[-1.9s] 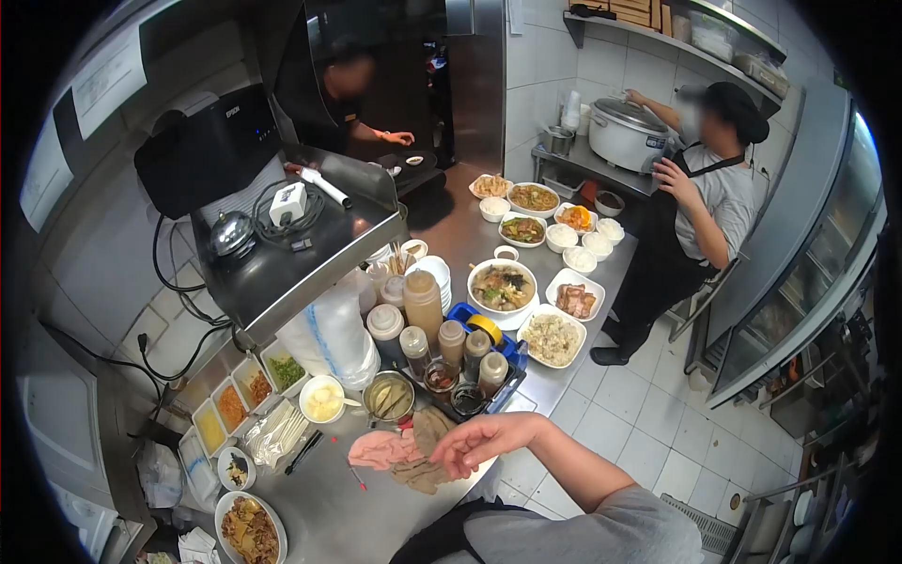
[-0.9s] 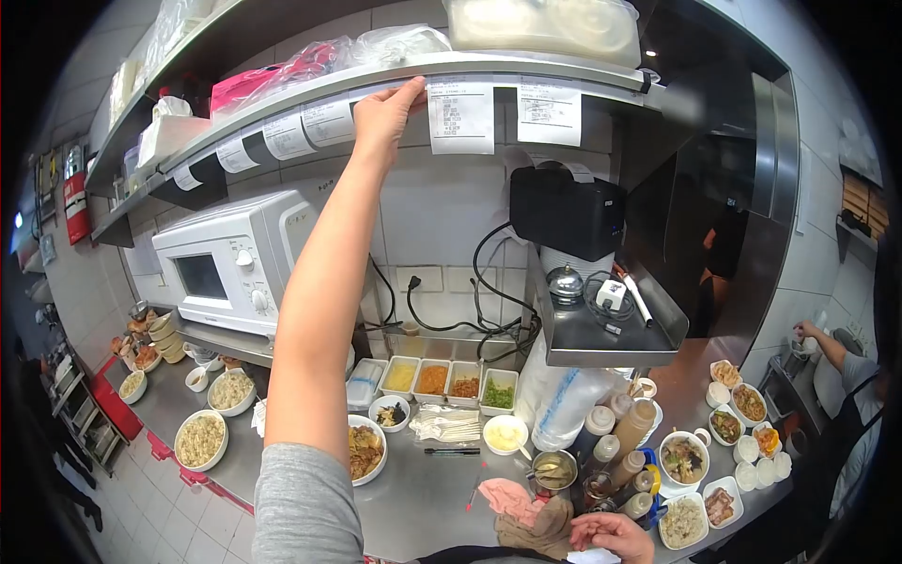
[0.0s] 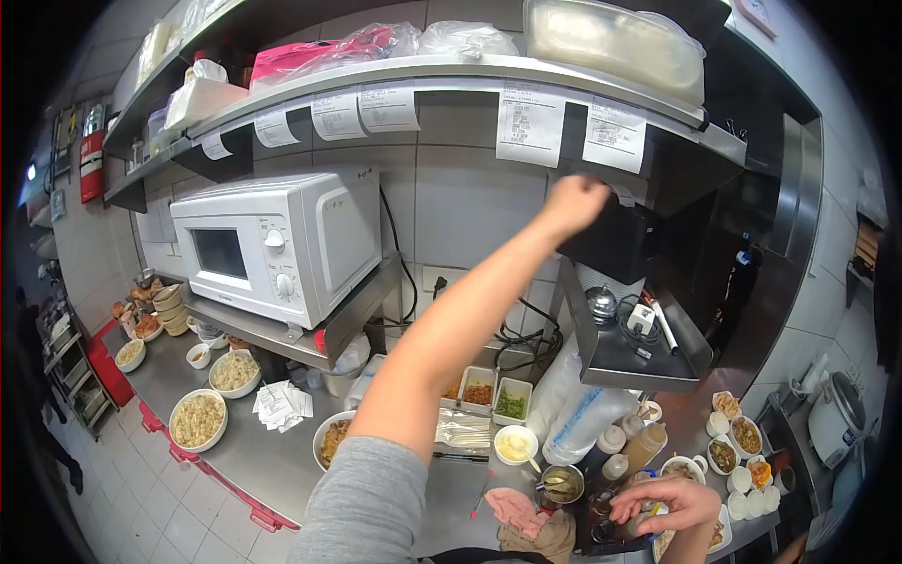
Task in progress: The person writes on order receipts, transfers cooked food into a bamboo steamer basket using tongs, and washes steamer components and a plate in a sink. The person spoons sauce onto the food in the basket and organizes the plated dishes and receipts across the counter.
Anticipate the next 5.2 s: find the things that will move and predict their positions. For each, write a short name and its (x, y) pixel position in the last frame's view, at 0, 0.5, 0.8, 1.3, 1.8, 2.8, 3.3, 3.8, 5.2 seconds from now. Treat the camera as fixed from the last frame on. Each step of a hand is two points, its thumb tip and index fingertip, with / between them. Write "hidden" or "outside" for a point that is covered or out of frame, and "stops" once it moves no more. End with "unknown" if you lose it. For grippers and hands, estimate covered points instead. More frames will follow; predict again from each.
printed order receipt: (530, 127) (530, 126) (497, 309) (437, 507) (436, 507) (434, 506) (434, 506) hidden (443, 415)
red pen: (481, 501) (481, 501) (481, 500) (481, 498) (481, 490) (446, 522) (455, 518) (453, 524) (494, 487)
left hand: (600, 187)/(596, 189) (506, 101)/(499, 105) (488, 315)/(504, 276) (423, 521)/(424, 487) (419, 518)/(418, 485) unknown
right hand: (639, 528)/(617, 501) (588, 506)/(563, 483) (501, 520)/(484, 505) (485, 497)/(488, 498) (480, 488)/(488, 493) (440, 515)/(436, 517) (451, 513)/(447, 514) (448, 520)/(444, 521) (491, 504)/(504, 474)

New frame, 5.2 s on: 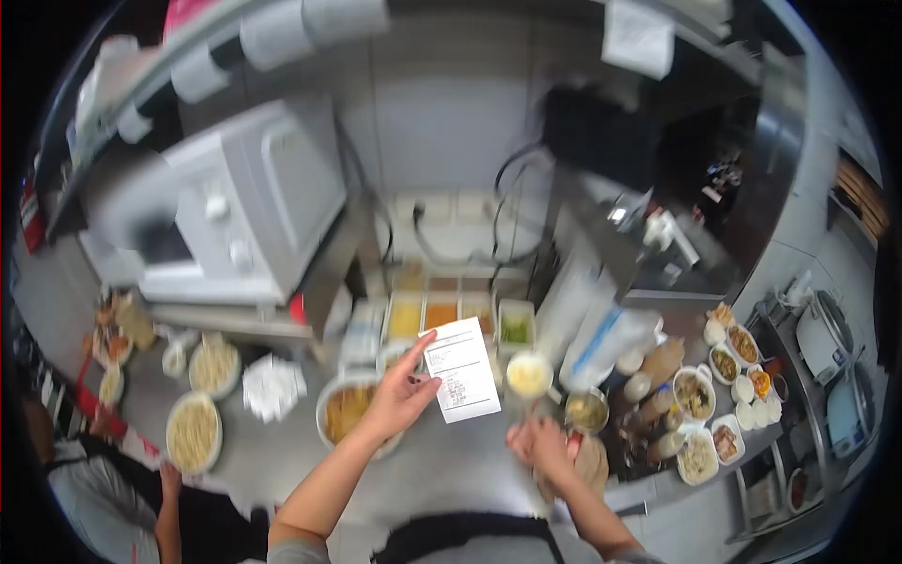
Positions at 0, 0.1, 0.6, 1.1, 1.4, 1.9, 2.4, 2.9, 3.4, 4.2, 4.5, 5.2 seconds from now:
printed order receipt: (462, 369) (468, 274) (436, 370) (253, 367) (288, 391) stops
printed order receipt: (345, 17) (345, 17) (345, 17) (345, 17) (345, 17) (345, 6) (549, 7) (523, 2) (533, 2) outside stops
printed order receipt: (275, 38) (275, 38) (275, 38) (275, 38) (275, 38) (302, 24) outside outside outside stops
left hand: (438, 380)/(435, 333) (437, 295)/(441, 249) (410, 396)/(427, 362) (267, 376)/(248, 369) (297, 377)/(255, 360) (254, 13)/(250, 45) outside outside outside (589, 375)/(601, 364) (526, 413)/(532, 412) (491, 441)/(502, 440)
right hand: (520, 445)/(527, 411) (517, 444)/(529, 415) (531, 443)/(528, 429) (529, 442)/(529, 429) (516, 396)/(507, 376) (359, 5)/outside outside (554, 4)/outside (567, 17)/outside (770, 325)/(762, 317) (739, 332)/(737, 342) (718, 344)/(717, 334)

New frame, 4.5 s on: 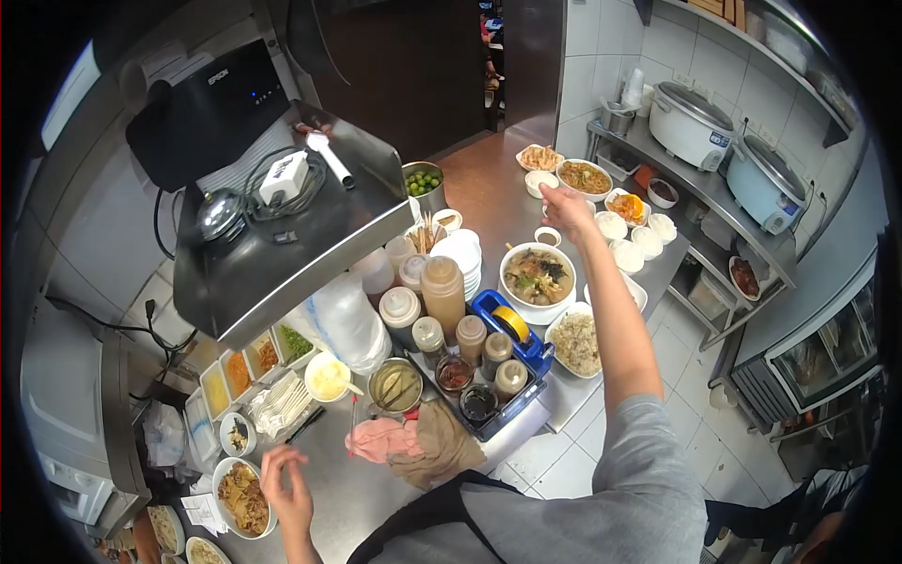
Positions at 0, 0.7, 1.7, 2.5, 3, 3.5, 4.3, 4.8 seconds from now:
long strip of receipts: hidden hidden (197, 52) (155, 102) outside (178, 500) hidden outside
short order receipt: hidden hidden hidden hidden hidden hidden (211, 494) (136, 536)
left hand: (293, 462)/(296, 459) (298, 492)/(303, 488) (56, 373)/(47, 359) unknown
right hand: (542, 186)/(546, 200) (458, 259)/(453, 243) (189, 51)/(199, 33) unknown

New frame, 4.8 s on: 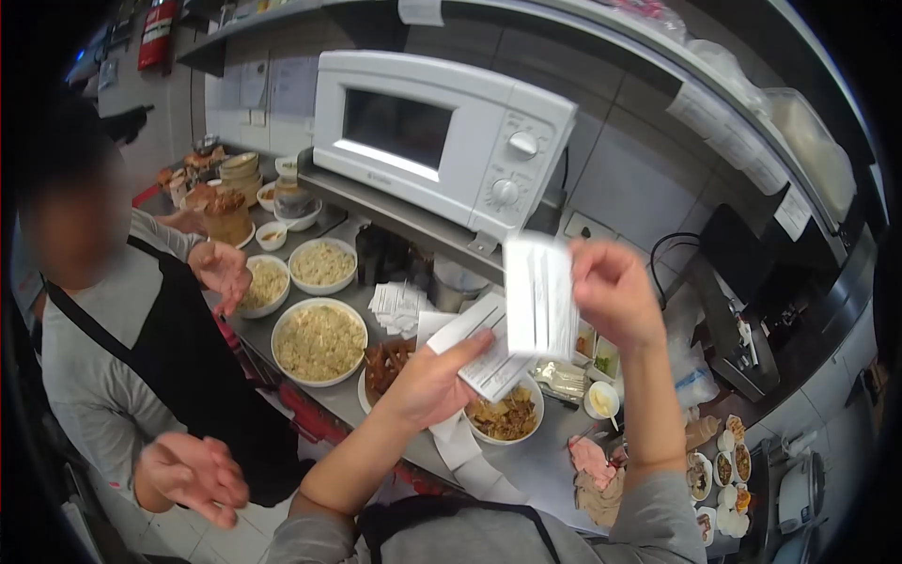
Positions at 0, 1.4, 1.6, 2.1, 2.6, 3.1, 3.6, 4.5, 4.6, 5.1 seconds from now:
long strip of receipts: (462, 374) (456, 410) (468, 409) (356, 406) (216, 451) (250, 308) stops
short order receipt: (540, 296) (561, 433) stops
left hand: (482, 331)/(507, 308) (497, 418)/(484, 387) (437, 402)/(472, 379) (274, 379)/(300, 339) (134, 416)/(144, 388) (181, 405)/(171, 395) (758, 235)/(788, 237) (718, 345)/(737, 334) (628, 439)/(641, 424) (358, 398)/(355, 390)
right hand: (575, 295)/(576, 277) (511, 400)/(500, 386) (490, 395)/(485, 393) (382, 383)/(359, 344) (377, 365)/(357, 328) (548, 367)/(533, 342) (801, 227)/(801, 208) (810, 277)/(816, 250) (746, 353)/(738, 329) (439, 444)/(435, 426)

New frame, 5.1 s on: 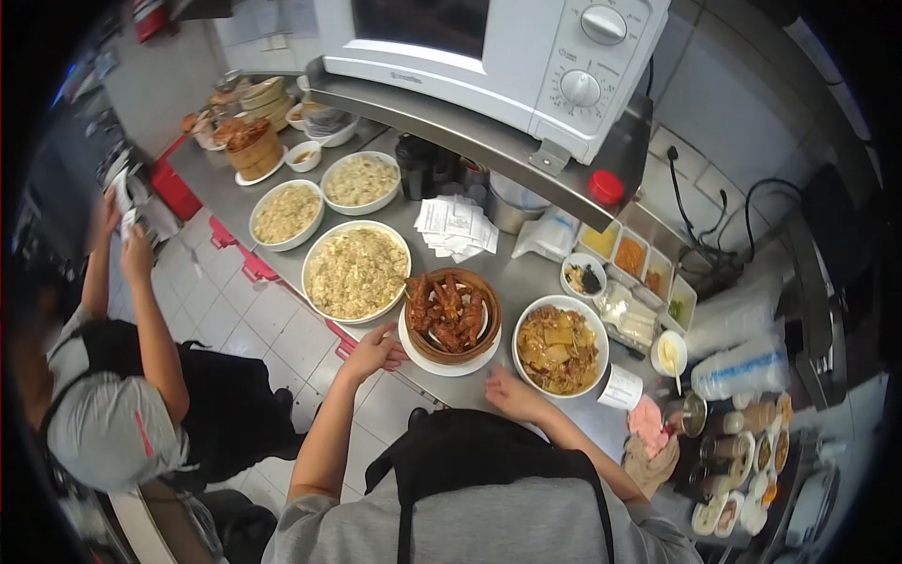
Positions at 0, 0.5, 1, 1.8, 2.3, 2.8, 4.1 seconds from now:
bamboo steamer of chicken feet on a plate: (451, 317) (442, 343) (568, 461) (621, 442) stops
small metal tongs: hidden hidden hidden (677, 419) (667, 432) (652, 451) (642, 442)
white bowl of meat stir-fry: (560, 347) (560, 347) (560, 347) (565, 351) (536, 315) stops
left hand: (397, 338)/(396, 325) (395, 362)/(394, 336) (518, 478)/(513, 446) (555, 402)/(569, 386) (524, 378)/(520, 362) (526, 408)/(527, 386) (527, 411)/(536, 401)
right hand: (486, 393)/(484, 369) (476, 384)/(482, 371) (582, 492)/(584, 480) (679, 411)/(681, 419) (676, 428)/(676, 428) (670, 465)/(660, 467) (659, 449)/(658, 445)

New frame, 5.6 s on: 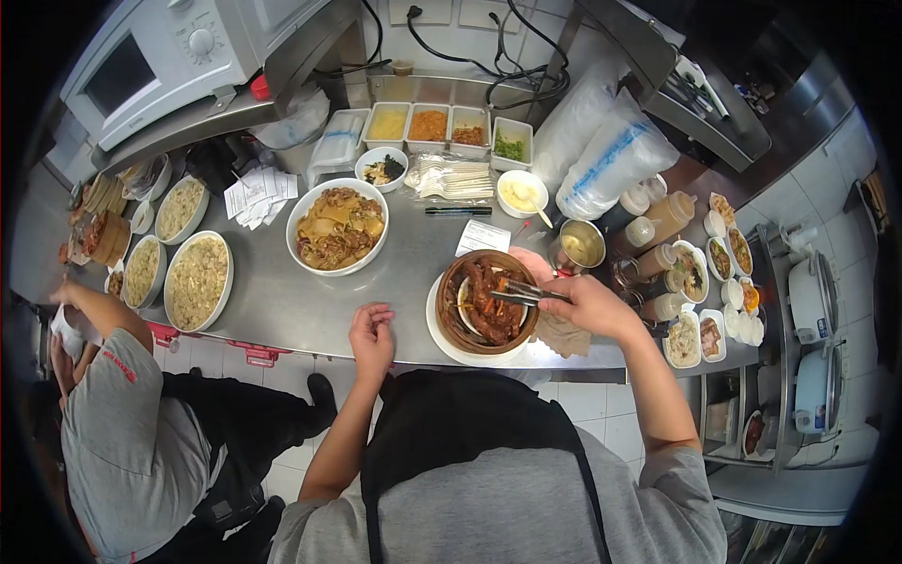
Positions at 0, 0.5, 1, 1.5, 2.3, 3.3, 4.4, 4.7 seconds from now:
small metal tongs: (524, 293) (525, 292) (525, 290) (525, 288) hidden (536, 300) (518, 308) (541, 263)
left hand: (381, 320)/(384, 308) (379, 325)/(385, 310) (380, 325)/(385, 311) (382, 322)/(386, 310) (381, 323)/(387, 312) (402, 325)/(402, 307) (450, 337)/(429, 316) (459, 330)/(429, 306)
right hand: (545, 303)/(543, 295) (490, 314)/(495, 308) (480, 289)/(477, 284) (551, 296)/(546, 285) (490, 300)/(490, 296) (552, 322)/(549, 302) (539, 330)/(540, 305) (559, 287)/(561, 270)

